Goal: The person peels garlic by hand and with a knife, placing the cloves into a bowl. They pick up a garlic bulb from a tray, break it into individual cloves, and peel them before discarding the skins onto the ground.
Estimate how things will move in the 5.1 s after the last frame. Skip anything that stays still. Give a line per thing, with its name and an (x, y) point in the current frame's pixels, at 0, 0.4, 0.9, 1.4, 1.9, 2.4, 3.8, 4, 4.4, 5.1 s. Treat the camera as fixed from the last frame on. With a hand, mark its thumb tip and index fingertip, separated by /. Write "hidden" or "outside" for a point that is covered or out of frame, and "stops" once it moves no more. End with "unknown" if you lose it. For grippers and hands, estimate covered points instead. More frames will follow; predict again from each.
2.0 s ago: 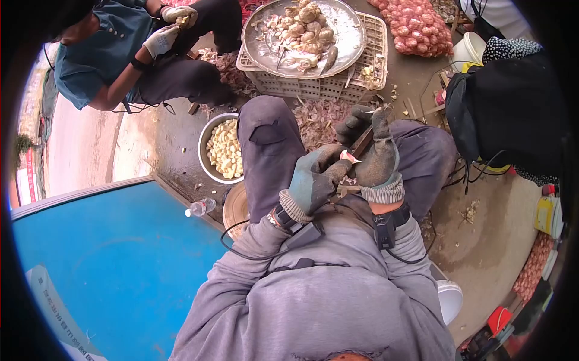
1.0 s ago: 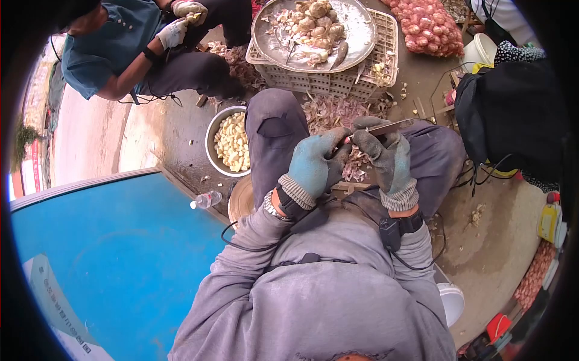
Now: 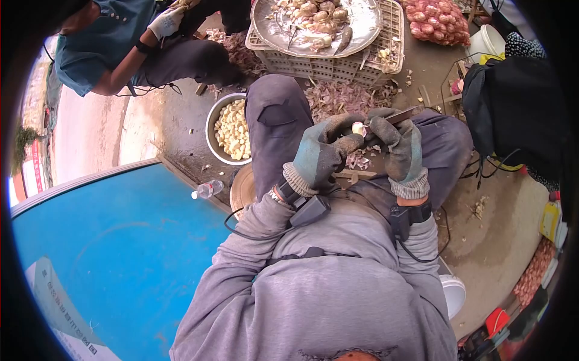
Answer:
small knife: (394, 118) (401, 123) (396, 121) (402, 118) (402, 122) (406, 126) (412, 121) (418, 119) (380, 121) (371, 122)
pink-skinned garlic clove: (358, 129) (348, 123) (355, 131) (361, 130) (362, 131) (363, 134) (370, 134) (347, 124) hidden hidden
left hand: (359, 137)/(362, 122) (352, 131)/(353, 117) (357, 136)/(358, 123) (361, 133)/(364, 121) (364, 137)/(367, 125) (363, 141)/(366, 124) (361, 132)/(366, 125) (332, 122)/(348, 115) (215, 110)/(233, 102) (213, 107)/(220, 95)
right hand: (380, 119)/(369, 116) (391, 126)/(379, 120) (374, 127)/(370, 115) (381, 123)/(373, 119) (398, 121)/(373, 126) (377, 137)/(376, 120) (395, 128)/(381, 125) (406, 123)/(396, 116) (377, 120)/(360, 124) (356, 134)/(352, 136)

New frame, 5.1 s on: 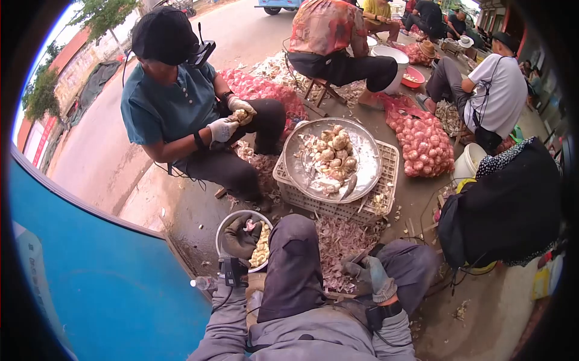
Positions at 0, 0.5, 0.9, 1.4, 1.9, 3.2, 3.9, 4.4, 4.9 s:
small knife: (360, 256) (364, 256) (379, 259) (356, 268) (382, 255) (394, 258) (385, 265) stops
plump pink garlic clove: (249, 225) (293, 246) (324, 260) (334, 262) (348, 260) (355, 270) (355, 267) (354, 274) (354, 280)
slim pale garlic clove: hidden (304, 225) (333, 246) (343, 251) hidden hidden hidden hidden hidden
left hand: (246, 223)/(252, 216) (298, 234)/(304, 215) (324, 247)/(336, 240) (347, 266)/(346, 246) (350, 264)/(362, 249) (356, 273)/(362, 268) (354, 272)/(356, 267) (347, 289)/(356, 273) (348, 290)/(358, 276)
right hand: (348, 264)/(345, 265) (353, 260)/(350, 258) (363, 262)/(361, 254) (341, 270)/(345, 257) (366, 255)/(362, 251) (394, 256)/(383, 250) (369, 273)/(366, 264) (369, 272)/(365, 264) (369, 273)/(363, 268)

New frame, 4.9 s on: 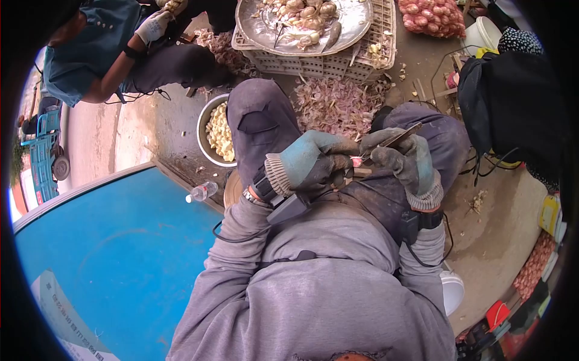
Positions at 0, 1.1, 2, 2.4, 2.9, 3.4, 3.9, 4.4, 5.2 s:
small knife: (396, 138) (399, 131) (400, 138) (400, 131) (425, 128) (406, 131) (403, 134) (382, 118) hidden
plump pink garlic clove: (356, 162) (358, 143) (356, 146) (355, 147) (348, 141) (352, 146) hidden hidden hidden
left hand: (347, 178)/(360, 155) (357, 152)/(359, 132) (352, 153)/(359, 131) (358, 159)/(361, 136) (342, 139)/(353, 125) (348, 146)/(355, 126) (350, 150)/(359, 123) (194, 116)/(208, 109) (286, 15)/(284, 8)
right hand: (376, 153)/(366, 144) (388, 130)/(374, 128) (371, 145)/(367, 134) (379, 135)/(368, 131) (417, 130)/(408, 123) (379, 141)/(371, 127) (370, 141)/(366, 127) (361, 129)/(358, 122) (382, 64)/(389, 61)

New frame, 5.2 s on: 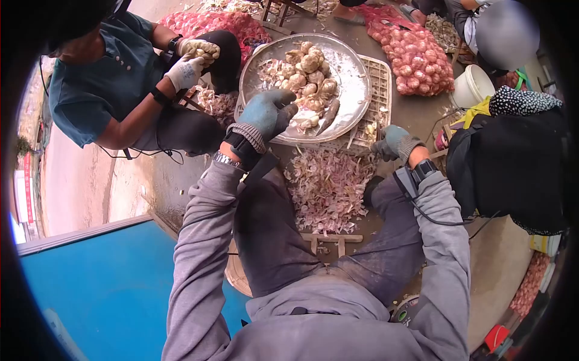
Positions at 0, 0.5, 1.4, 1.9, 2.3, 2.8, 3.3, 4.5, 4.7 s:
white garlic bulb: (308, 122) (310, 118) (355, 93) (360, 113) (363, 104) (360, 112) (358, 114) (370, 122) (367, 114)
left hand: (293, 109)/(290, 98) (304, 121)/(299, 121) (348, 109)/(347, 95) (356, 128)/(351, 89) (367, 119)/(362, 90) (356, 129)/(359, 94) (361, 126)/(355, 98) (371, 139)/(368, 109) (369, 130)/(365, 96)
right hand: (377, 146)/(384, 141) (364, 126)/(375, 132) (364, 96)/(355, 87) (367, 98)/(359, 90) (377, 104)/(373, 92) (365, 114)/(367, 104) (377, 105)/(365, 105) (392, 115)/(379, 117) (397, 110)/(378, 108)

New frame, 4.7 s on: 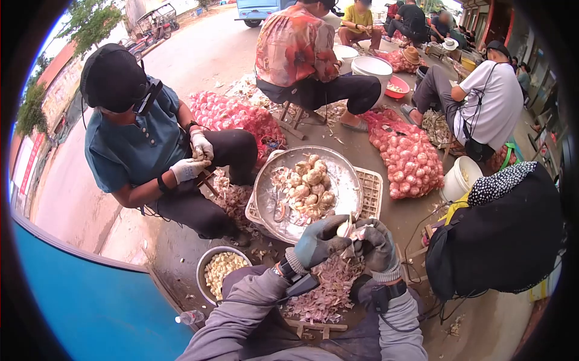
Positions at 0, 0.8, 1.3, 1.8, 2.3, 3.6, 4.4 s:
white garlic bulb: (348, 231) (346, 227) (347, 227) (343, 225) (346, 229) (353, 234) (360, 227)
left hand: (347, 244)/(349, 217) (348, 240)/(347, 215) (348, 239)/(350, 214) (344, 236)/(340, 214) (346, 242)/(346, 220) (351, 245)/(353, 229) (358, 242)/(359, 221)
right hand: (370, 229)/(358, 226) (357, 226)/(352, 224) (355, 226)/(350, 223) (354, 224)/(353, 220) (352, 231)/(348, 227) (369, 234)/(354, 238) (372, 227)/(363, 228)

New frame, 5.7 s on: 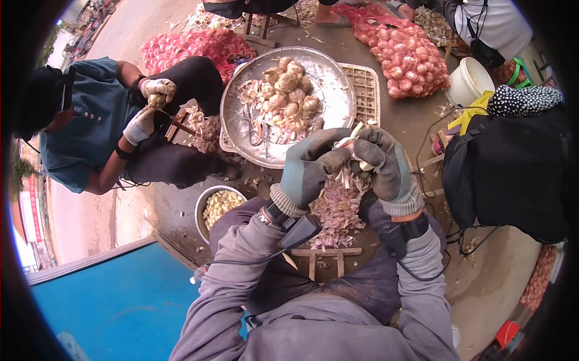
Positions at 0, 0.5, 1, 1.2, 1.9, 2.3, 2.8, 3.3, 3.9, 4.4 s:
white garlic bulb: (350, 147) (359, 152) (361, 161) (362, 161) (356, 181) (341, 185) (341, 200) (325, 151) (326, 160) (322, 160)
left hand: (345, 159)/(345, 135) (343, 157)/(341, 126) (347, 168)/(349, 132) (348, 168)/(353, 134) (327, 159)/(332, 144) (269, 126)/(270, 115) (303, 137)/(306, 127) (300, 128)/(324, 127) (337, 150)/(338, 133) (337, 157)/(337, 136)
right hand: (358, 147)/(352, 143) (346, 156)/(346, 142) (362, 142)/(350, 148) (373, 141)/(354, 149) (348, 157)/(340, 170) (322, 193)/(326, 195) (317, 183)/(313, 178) (332, 131)/(322, 125) (362, 122)/(346, 97) (335, 154)/(329, 136)

